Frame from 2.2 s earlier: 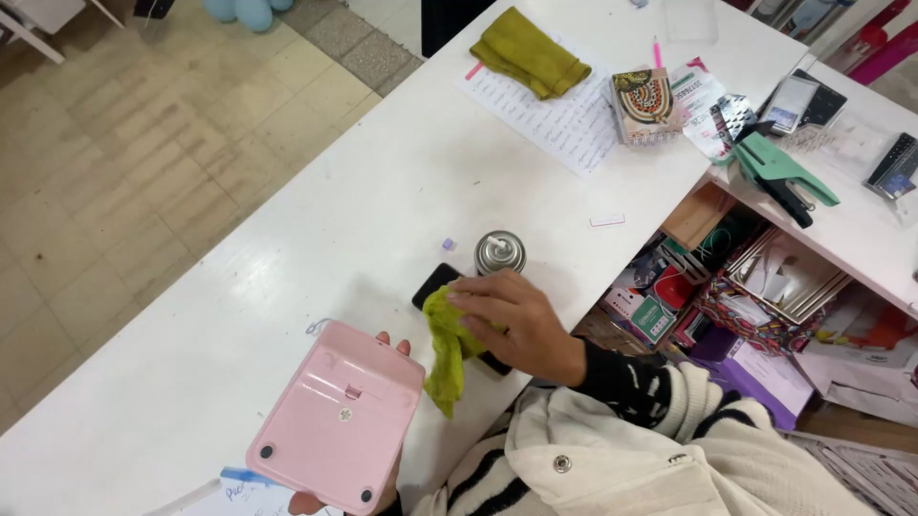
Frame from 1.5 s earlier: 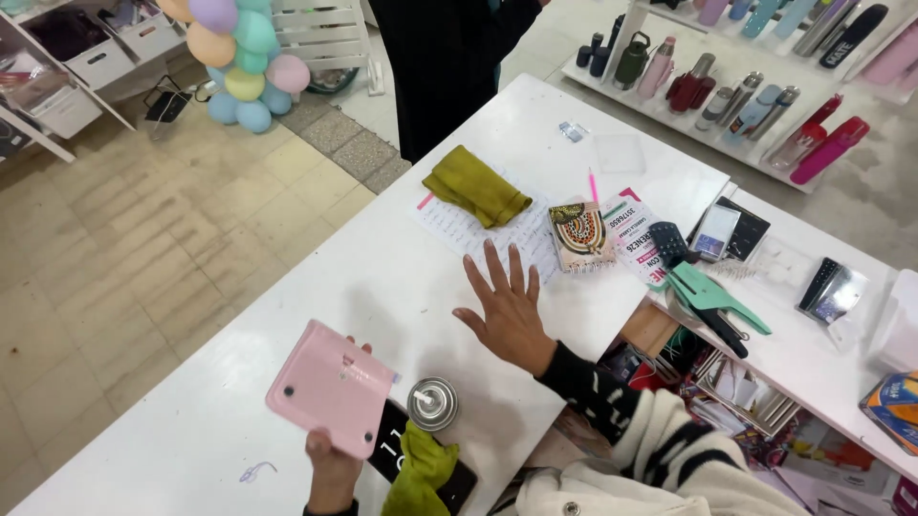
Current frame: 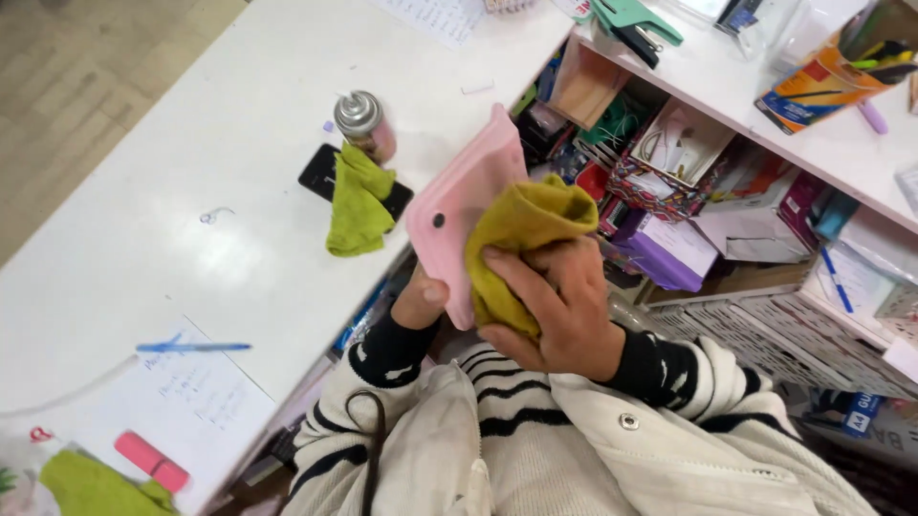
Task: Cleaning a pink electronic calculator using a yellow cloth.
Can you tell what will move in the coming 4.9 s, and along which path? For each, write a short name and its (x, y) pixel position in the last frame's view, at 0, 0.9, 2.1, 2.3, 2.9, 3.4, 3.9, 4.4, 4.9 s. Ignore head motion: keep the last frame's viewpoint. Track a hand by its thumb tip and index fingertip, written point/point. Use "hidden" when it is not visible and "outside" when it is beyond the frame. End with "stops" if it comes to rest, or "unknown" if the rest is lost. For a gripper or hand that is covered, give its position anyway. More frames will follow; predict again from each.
pink calculator: (466, 208) (526, 504) (511, 513) (529, 509) (523, 482) outside (530, 494) (545, 489) (543, 486)
olive-yellow cloth: (524, 236) (573, 482) outside outside outside outside outside outside outside
left hand: (448, 294)/(502, 215) outside/(549, 394) outside/(536, 452) outside/(542, 448) outside/(543, 429) outside/(554, 429) outside/(544, 434) outside/(538, 459) outside/(533, 470)
right hand: (483, 323)/(500, 250) outside/(580, 503) outside outside outside outside outside outside (596, 501)/(584, 487)

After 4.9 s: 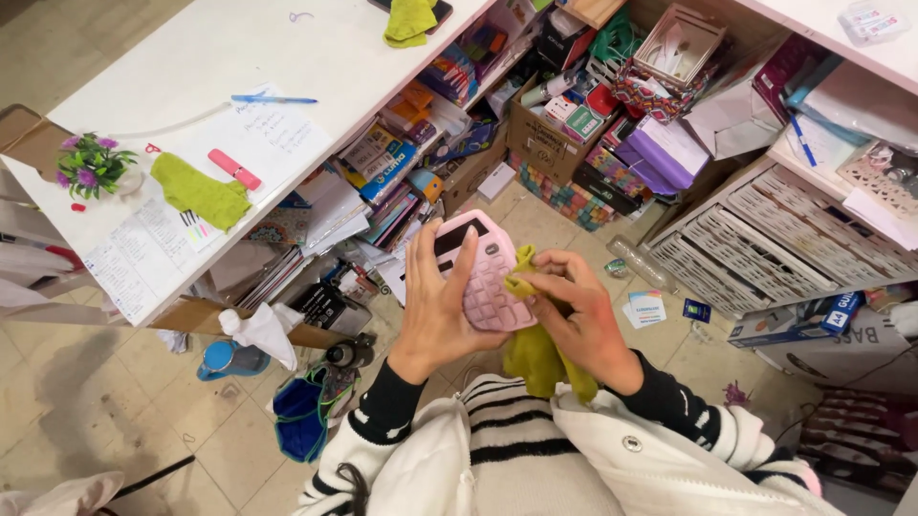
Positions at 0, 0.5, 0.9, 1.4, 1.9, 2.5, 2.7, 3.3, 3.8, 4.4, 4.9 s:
pink calculator: (485, 274) (488, 269) (490, 276) (513, 300) (468, 294) (467, 297) (459, 292) (460, 279) (492, 304) (498, 302) (501, 308)
olive-yellow cloth: (542, 344) (538, 348) (550, 348) (593, 351) (556, 341) (566, 333) (583, 336) (533, 311) (523, 287) (548, 291) (538, 297)
left hand: (504, 332)/(472, 229) (503, 332)/(481, 224) (453, 273)/(418, 217) (458, 308)/(490, 237) (453, 343)/(483, 246) (459, 354)/(477, 265) (455, 350)/(473, 253) (448, 326)/(472, 255) (472, 335)/(505, 271) (470, 331)/(517, 284) (479, 330)/(525, 288)
right hand: (532, 301)/(520, 279) (536, 297)/(527, 271) (551, 284)/(547, 267) (578, 295)/(568, 275) (528, 278)/(518, 265) (535, 280)/(516, 265) (542, 283)/(522, 271) (527, 286)/(512, 260) (507, 298)/(499, 280) (526, 272)/(520, 250) (504, 287)/(500, 269)

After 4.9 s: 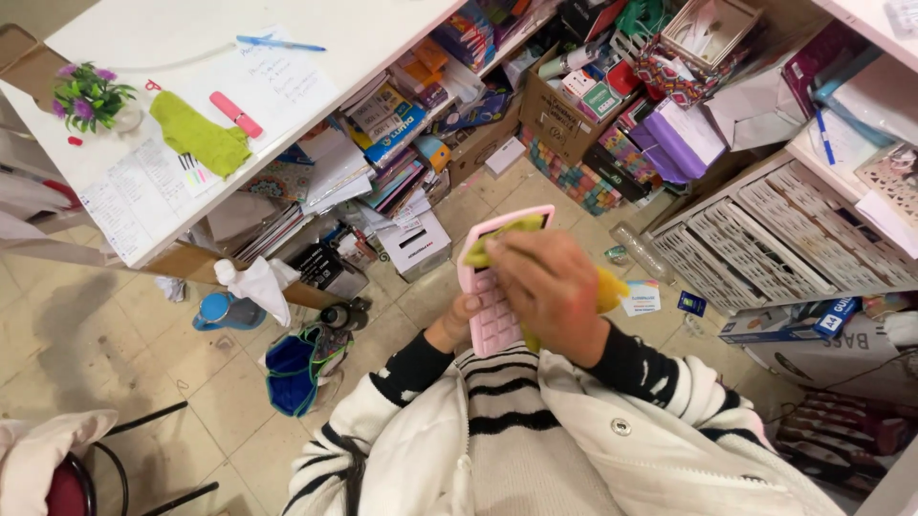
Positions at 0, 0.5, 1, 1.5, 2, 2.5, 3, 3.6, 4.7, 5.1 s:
pink calculator: (495, 282) (486, 283) (487, 277) (490, 278) (486, 271) (494, 269) (491, 272) (442, 254) (500, 298) (504, 314)
olive-yellow cloth: (534, 272) (530, 279) (522, 299) (556, 298) (580, 303) (529, 338) (535, 346) (559, 351) (565, 274) (569, 286)
left hand: (471, 302)/(521, 264) (474, 306)/(507, 251) (476, 305)/(499, 244) (477, 313)/(503, 236) (471, 306)/(503, 234) (477, 306)/(504, 235) (451, 287)/(517, 252) (365, 238)/(453, 196) (470, 297)/(519, 244) (479, 297)/(525, 261)
right hand: (499, 260)/(497, 240) (488, 287)/(479, 266) (499, 288)/(489, 269) (531, 263)/(525, 243) (551, 257)/(545, 239) (504, 312)/(488, 285) (503, 314)/(486, 286) (536, 306)/(522, 290) (564, 241)/(561, 218) (537, 270)/(526, 248)

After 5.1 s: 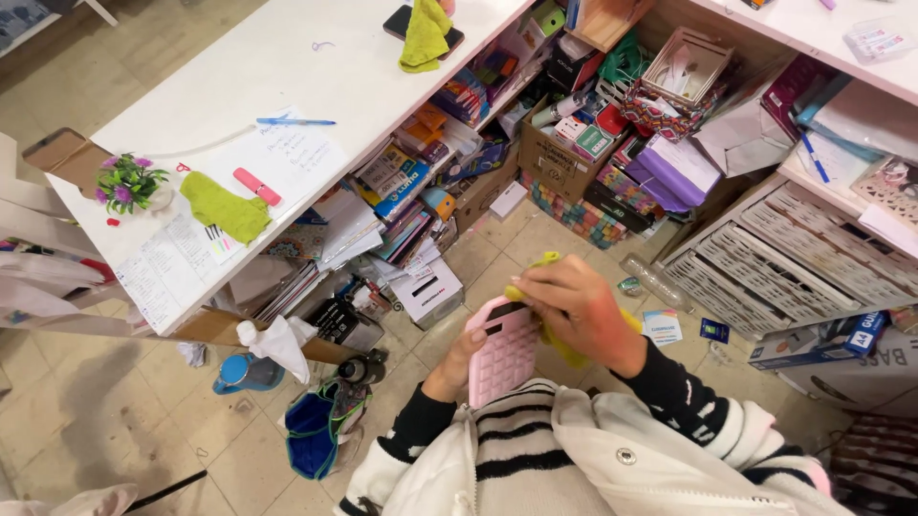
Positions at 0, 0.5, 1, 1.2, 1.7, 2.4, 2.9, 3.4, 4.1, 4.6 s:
pink calculator: (502, 350) (501, 360) (495, 362) (487, 351) (474, 327) (502, 294) (482, 295) (478, 308) (490, 317) (467, 302)
olive-yellow cloth: (559, 318) (538, 297) (524, 290) (536, 315) (542, 328) (546, 315) (506, 318) (516, 325) (524, 321) (491, 313)
left hand: (476, 334)/(521, 297) (475, 338)/(519, 303) (467, 342)/(510, 306) (451, 337)/(502, 299) (407, 312)/(483, 270) (543, 349)/(461, 270) (482, 333)/(504, 276) (470, 352)/(494, 294) (484, 367)/(505, 305) (465, 357)/(485, 295)
right hand: (529, 304)/(516, 284) (515, 318)/(497, 297) (507, 324)/(486, 300) (510, 297)/(500, 278) (529, 268)/(518, 253) (526, 266)/(533, 244) (501, 299)/(500, 282) (500, 269)/(492, 254) (511, 267)/(504, 258) (484, 317)/(471, 298)

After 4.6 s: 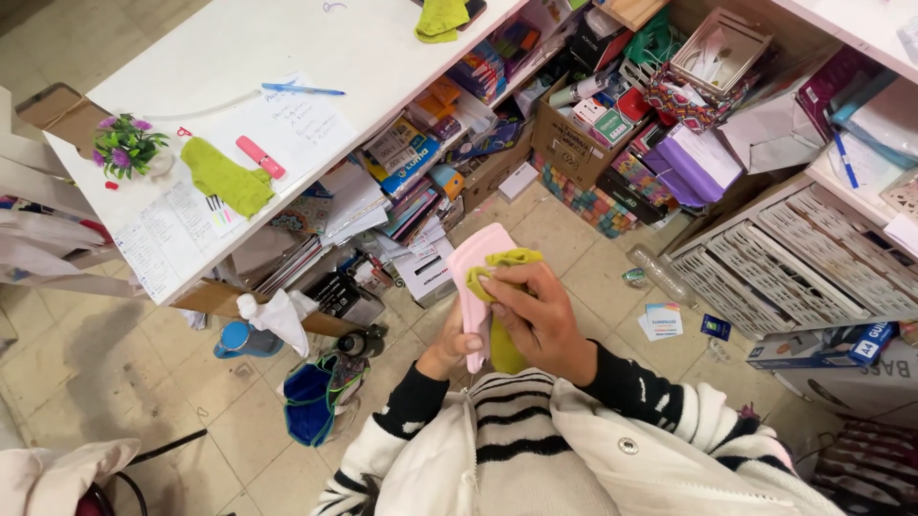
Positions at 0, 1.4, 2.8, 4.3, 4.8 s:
pink calculator: (478, 288) (434, 284) (484, 302) (484, 295) (472, 258)
olive-yellow cloth: (505, 304) (498, 322) (524, 330) (503, 306) (486, 318)
left hand: (473, 344)/(495, 282) (425, 329)/(474, 249) (489, 368)/(498, 280) (477, 369)/(509, 278) (460, 321)/(509, 247)
right hand: (497, 307)/(486, 286) (487, 335)/(469, 323) (517, 275)/(496, 259) (490, 311)/(480, 290) (467, 365)/(473, 308)

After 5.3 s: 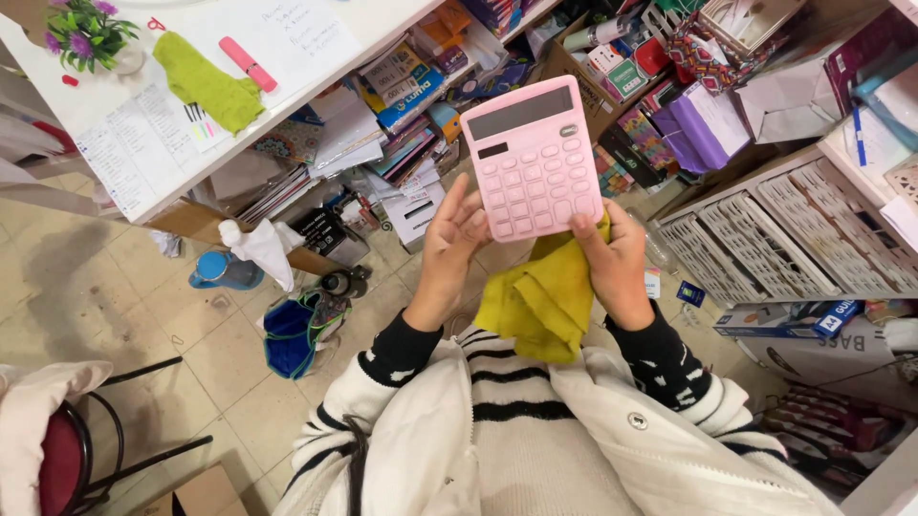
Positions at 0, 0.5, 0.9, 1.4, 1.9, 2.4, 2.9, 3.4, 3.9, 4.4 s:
pink calculator: (532, 161) (520, 173) (529, 200) (531, 203) (526, 206) (529, 203) (550, 191) (526, 179) (495, 167) (483, 151)
olive-yellow cloth: (542, 294) (566, 303) (606, 274) (608, 253) (573, 247) (570, 242) (575, 224) (561, 240) (602, 270) (539, 292)
left hand: (486, 219)/(472, 174) (489, 239)/(504, 207) (492, 261)/(505, 228) (495, 264)/(510, 232) (505, 270)/(515, 233) (503, 265)/(517, 231) (504, 262)/(518, 237) (475, 225)/(500, 215) (464, 219)/(477, 205) (464, 217)/(474, 195)
right hand: (576, 217)/(570, 203) (568, 230)/(562, 228) (567, 245)/(574, 177) (616, 204)/(621, 173) (555, 203)/(550, 177) (563, 200)/(556, 178) (526, 258)/(503, 224) (515, 281)/(489, 252) (600, 231)/(586, 202) (560, 244)/(555, 220)

